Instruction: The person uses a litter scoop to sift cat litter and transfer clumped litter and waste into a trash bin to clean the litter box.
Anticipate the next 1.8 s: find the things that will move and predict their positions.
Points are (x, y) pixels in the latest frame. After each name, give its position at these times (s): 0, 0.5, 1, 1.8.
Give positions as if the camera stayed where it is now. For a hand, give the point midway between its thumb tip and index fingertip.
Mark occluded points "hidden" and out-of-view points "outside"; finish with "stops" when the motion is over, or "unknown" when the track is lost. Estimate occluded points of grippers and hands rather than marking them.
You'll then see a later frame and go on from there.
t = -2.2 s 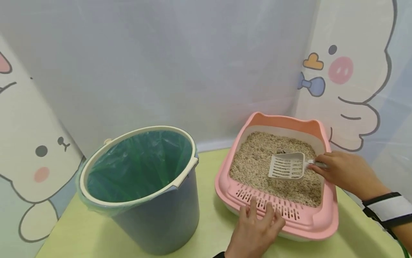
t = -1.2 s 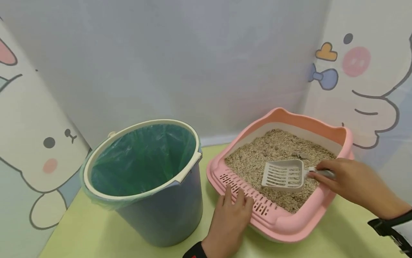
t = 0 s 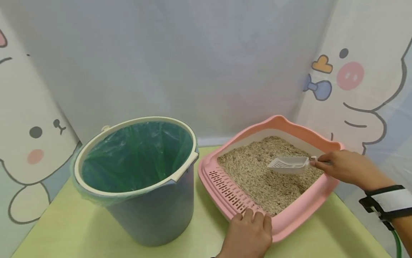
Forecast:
white slotted litter scoop: (292, 164) (288, 180) (297, 175) hidden
left hand: (267, 218) (227, 208) (236, 212) unknown
right hand: (316, 167) (320, 186) (329, 182) unknown

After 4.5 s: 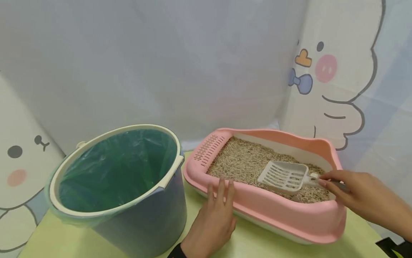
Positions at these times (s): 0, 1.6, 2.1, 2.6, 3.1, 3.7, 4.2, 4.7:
white slotted litter scoop: (288, 177) (304, 192) (313, 195) (297, 190) (282, 182) (267, 176) (259, 171) (238, 170)
right hand: (324, 181) (322, 188) (327, 185) (310, 185) (295, 180) (278, 174) (269, 166) (251, 167)

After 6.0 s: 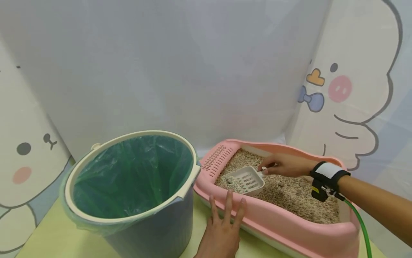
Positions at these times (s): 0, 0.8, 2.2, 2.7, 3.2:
white slotted litter scoop: (247, 180) (258, 167) (262, 159) (261, 159) hidden
right hand: (263, 172) (277, 167) (285, 161) (285, 158) unknown

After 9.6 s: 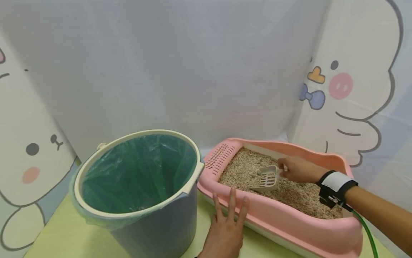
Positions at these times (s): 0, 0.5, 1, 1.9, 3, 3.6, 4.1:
white slotted litter scoop: (267, 178) (260, 168) (261, 155) (266, 152) (263, 156) (263, 145) hidden
right hand: (281, 174) (279, 171) (286, 162) (287, 156) (288, 157) (289, 146) unknown

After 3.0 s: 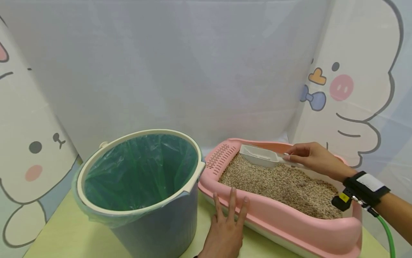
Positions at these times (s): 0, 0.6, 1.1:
white slotted litter scoop: (264, 156) (264, 145) hidden
right hand: (288, 158) (290, 147) unknown

